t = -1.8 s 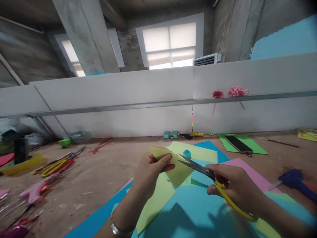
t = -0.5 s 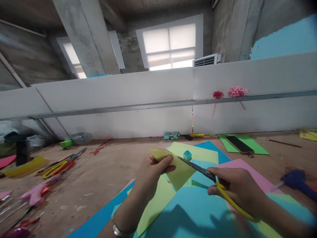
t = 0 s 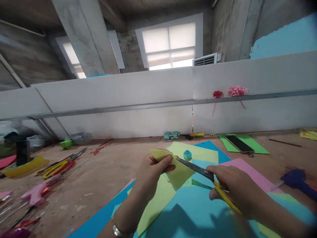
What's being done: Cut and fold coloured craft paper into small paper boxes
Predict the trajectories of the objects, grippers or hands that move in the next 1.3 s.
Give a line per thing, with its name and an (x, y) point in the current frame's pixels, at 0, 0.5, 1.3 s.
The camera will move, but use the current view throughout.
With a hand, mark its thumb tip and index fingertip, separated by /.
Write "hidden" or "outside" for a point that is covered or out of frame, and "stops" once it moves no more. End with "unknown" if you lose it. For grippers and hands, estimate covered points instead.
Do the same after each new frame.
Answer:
right hand: (212, 190)/(208, 177) (208, 189)/(208, 179) (203, 187)/(209, 178)

